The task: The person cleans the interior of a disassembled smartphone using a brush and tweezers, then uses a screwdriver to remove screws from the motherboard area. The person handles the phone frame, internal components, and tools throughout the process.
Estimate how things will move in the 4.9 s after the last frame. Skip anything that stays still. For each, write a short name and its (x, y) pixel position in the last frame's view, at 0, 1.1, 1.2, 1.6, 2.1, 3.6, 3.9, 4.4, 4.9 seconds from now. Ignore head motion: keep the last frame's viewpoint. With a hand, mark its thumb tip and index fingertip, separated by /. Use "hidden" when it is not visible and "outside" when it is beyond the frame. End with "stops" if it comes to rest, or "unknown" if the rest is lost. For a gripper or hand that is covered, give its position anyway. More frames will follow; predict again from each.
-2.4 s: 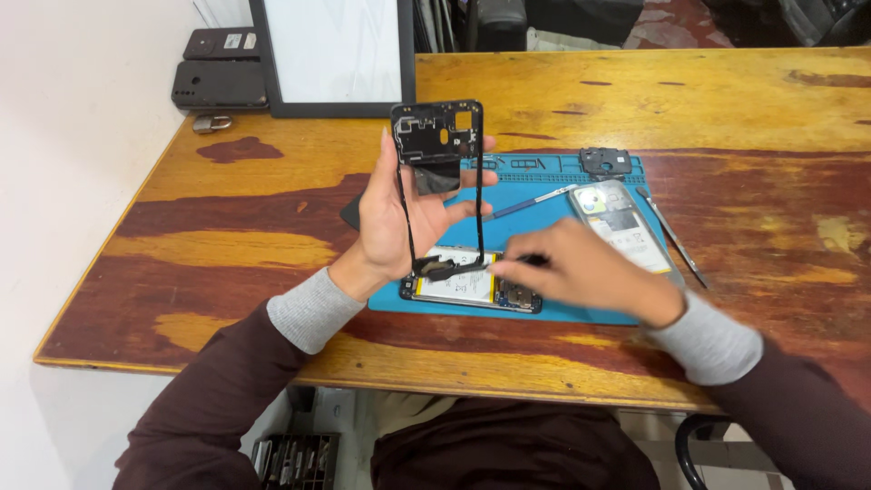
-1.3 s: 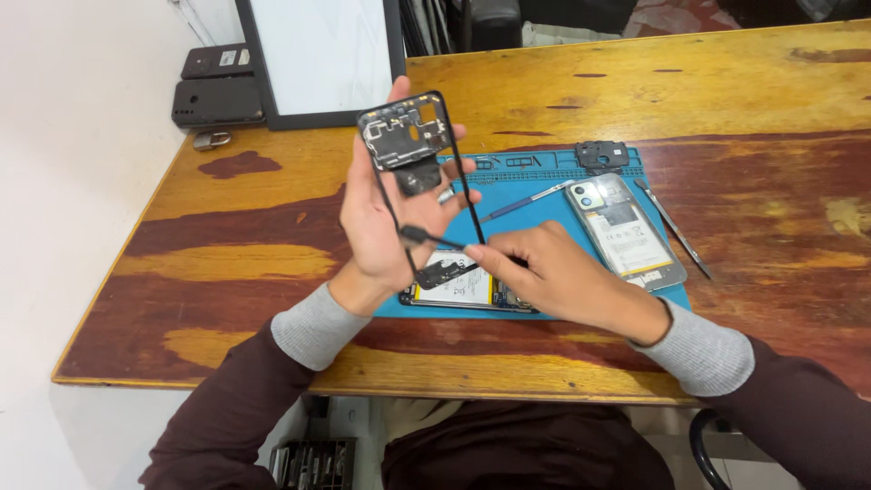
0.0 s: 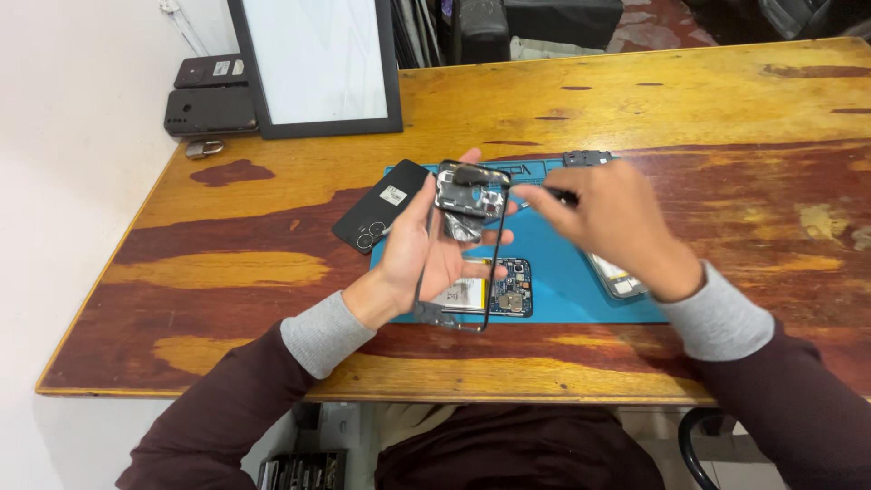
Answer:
black phone midframe: (463, 245) (446, 225) (440, 216) (449, 220) (450, 224) (448, 233) (458, 237) (447, 231) (445, 222)
small black cleaning brush: (519, 188) (530, 186) (524, 203) (530, 176) (521, 181) (519, 181) (496, 217) (527, 183) (536, 177)
left hand: (428, 172)/(479, 153) (405, 158)/(461, 143) (394, 148)/(451, 132) (409, 149)/(456, 132) (407, 156)/(464, 139) (411, 161)/(469, 149) (419, 165)/(485, 153) (408, 157)/(472, 146) (404, 149)/(465, 134)
right hand: (520, 199)/(543, 197) (533, 198)/(556, 208) (529, 215)/(545, 212) (535, 187)/(554, 187) (526, 189)/(556, 218) (524, 191)/(546, 197) (502, 230)/(525, 232) (533, 194)/(547, 199) (537, 188)/(559, 201)

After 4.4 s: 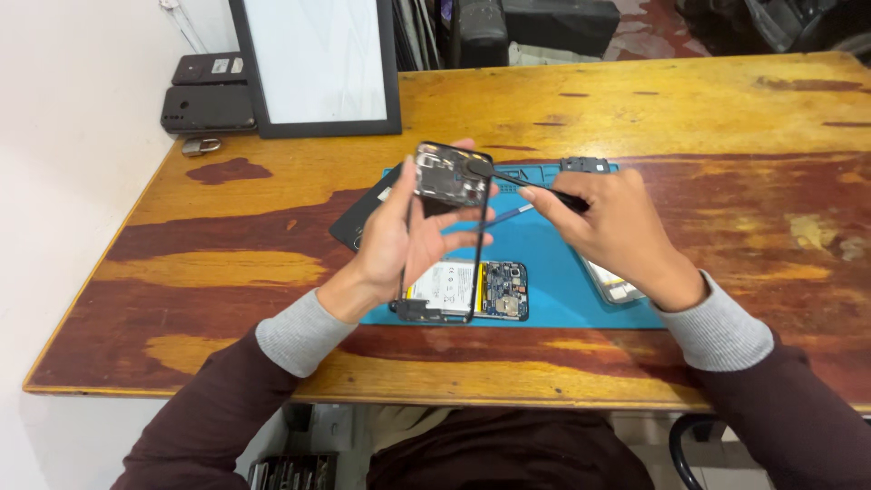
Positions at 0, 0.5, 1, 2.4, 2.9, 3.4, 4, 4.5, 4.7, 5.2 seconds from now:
black phone midframe: (445, 231) (442, 223) (442, 227) (453, 268) (447, 270) (445, 265) (441, 263) (453, 273) stops
small black cleaning brush: (525, 185) (534, 179) (540, 185) (499, 216) (491, 247) (504, 213) (520, 218) (506, 221) (490, 237) (500, 232)
left hand: (407, 157)/(471, 146) (403, 149)/(464, 135) (449, 173)/(460, 149) (421, 163)/(506, 187) (424, 165)/(501, 190) (418, 164)/(494, 186) (407, 159)/(484, 178) (425, 170)/(500, 192) (430, 173)/(503, 188) (438, 176)/(507, 193)
right hand: (531, 195)/(545, 201) (535, 190)/(557, 203) (539, 194)/(559, 223) (505, 225)/(513, 234) (496, 261)/(506, 255) (508, 219)/(533, 234) (527, 227)/(552, 238) (506, 230)/(522, 238) (496, 244)/(498, 252) (497, 237)/(512, 238)

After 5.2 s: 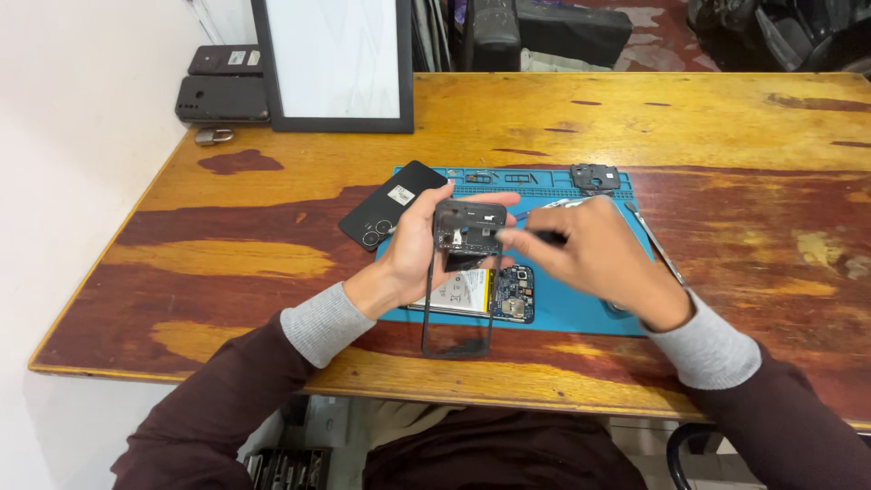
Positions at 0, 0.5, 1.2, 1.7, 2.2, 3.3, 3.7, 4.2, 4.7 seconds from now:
black phone midframe: (463, 278) (463, 280) (458, 273) (455, 267) (447, 254) (446, 246) (448, 245) (451, 249) (460, 276)
small black cleaning brush: (509, 235) (503, 239) (526, 238) (532, 247) (530, 252) (520, 286) (515, 295) (470, 291) (486, 267)
left hand: (449, 178)/(516, 198) (451, 184)/(517, 206) (445, 180)/(509, 201) (434, 174)/(500, 187) (419, 167)/(484, 181) (397, 147)/(474, 174) (401, 147)/(476, 174) (389, 150)/(485, 172) (441, 168)/(479, 205)
right hand: (506, 241)/(520, 243) (510, 247)/(517, 252) (527, 246)/(570, 261) (538, 258)/(580, 269) (536, 261)/(575, 275) (526, 295)/(578, 300) (516, 305)/(565, 311) (469, 299)/(509, 289) (491, 280)/(517, 275)

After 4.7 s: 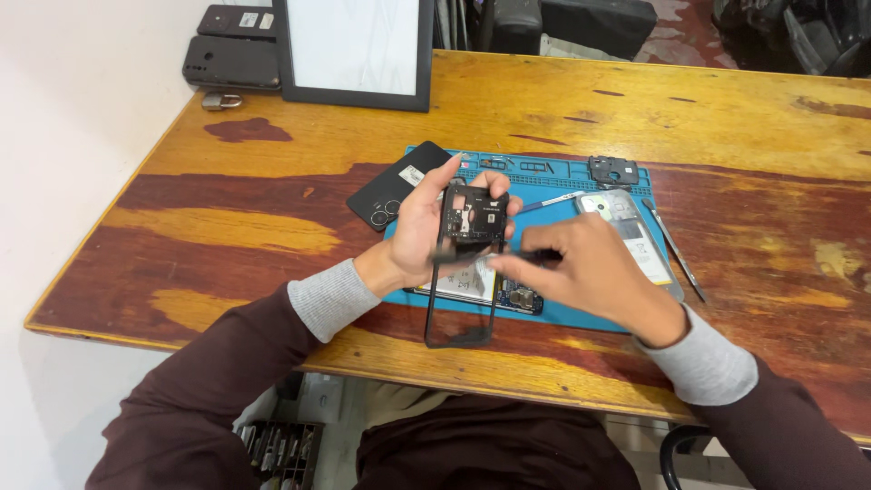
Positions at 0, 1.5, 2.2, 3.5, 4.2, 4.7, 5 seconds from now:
black phone midframe: (467, 264) (484, 261) (463, 253) (474, 260) (481, 280) (467, 268) (484, 257)
small black cleaning brush: (494, 256) (528, 203) (540, 202) (521, 211) (531, 222) (555, 203) (565, 179)
left hand: (454, 151)/(492, 192) (455, 155)/(496, 169) (439, 141)/(495, 163) (466, 152)/(522, 178) (479, 151)/(491, 199) (482, 168)/(511, 196) (489, 171)/(510, 180)
right hand: (498, 270)/(525, 266) (528, 210)/(559, 230) (544, 213)/(565, 239) (529, 220)/(553, 233) (530, 227)/(558, 245) (556, 208)/(579, 233) (569, 187)/(595, 220)

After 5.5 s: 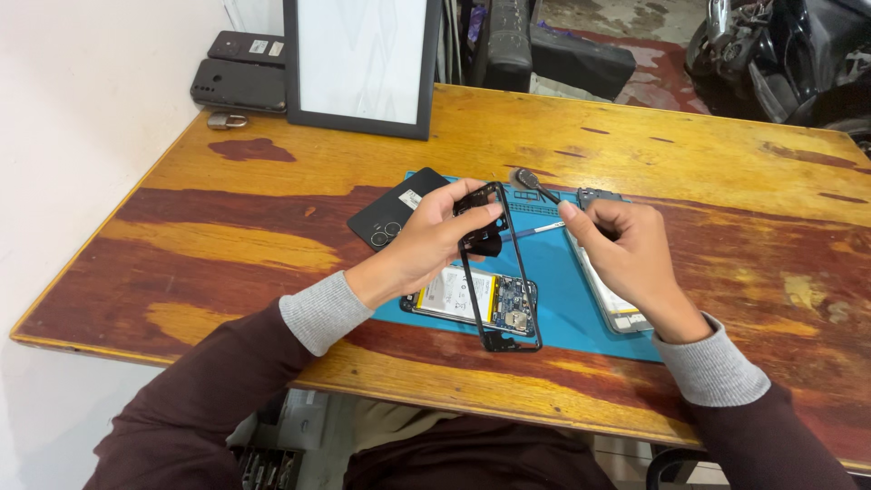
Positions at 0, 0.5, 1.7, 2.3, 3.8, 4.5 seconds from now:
black phone midframe: (497, 267) (446, 284) (447, 282) (505, 253) (487, 237) (480, 220)
small black cleaning brush: (562, 203) (522, 243) (516, 245) (560, 202) (557, 229) (555, 220)
left hand: (494, 209)/(501, 202) (461, 188)/(469, 225) (453, 179)/(469, 223) (495, 207)/(489, 194) (488, 189)/(483, 171) (480, 182)/(459, 160)
right hand: (567, 210)/(590, 249) (525, 251)/(547, 263) (519, 257)/(538, 266) (563, 208)/(596, 241) (557, 234)/(591, 267) (556, 226)/(589, 259)

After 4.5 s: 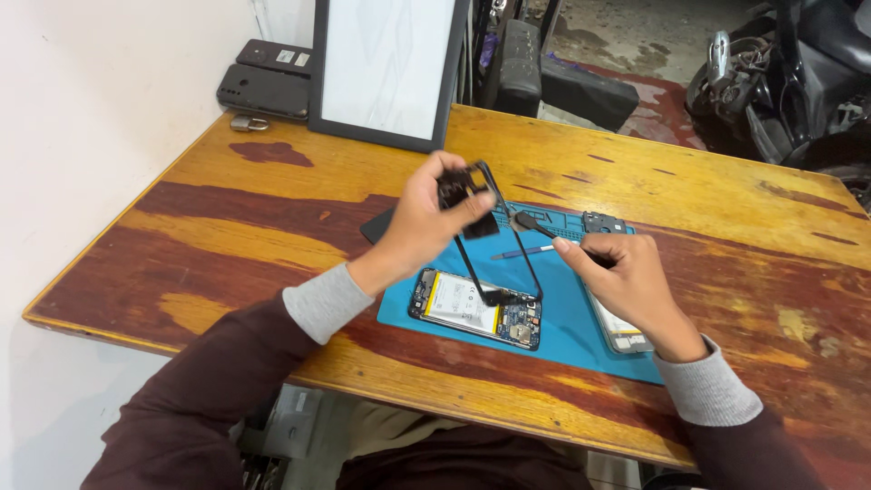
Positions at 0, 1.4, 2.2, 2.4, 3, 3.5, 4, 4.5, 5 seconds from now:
black phone midframe: (490, 234) (479, 238) (463, 250) (464, 254) (466, 253) (464, 248) (461, 238) (461, 241) (473, 263)
small black cleaning brush: (561, 240) (543, 249) (523, 262) (529, 256) (523, 278) (522, 272) (517, 301) (477, 303) (495, 259)
left hand: (493, 197)/(473, 175) (468, 202)/(458, 182) (468, 169)/(501, 213) (474, 174)/(499, 217) (486, 181)/(504, 219) (478, 179)/(504, 215) (426, 164)/(504, 193) (418, 168)/(507, 197) (441, 183)/(520, 212)
right hand: (562, 246)/(592, 280) (550, 262)/(550, 251) (529, 272)/(530, 275) (538, 264)/(546, 271) (528, 287)/(536, 292) (526, 283)/(542, 281) (520, 309)/(539, 317) (487, 314)/(503, 311) (502, 268)/(519, 263)

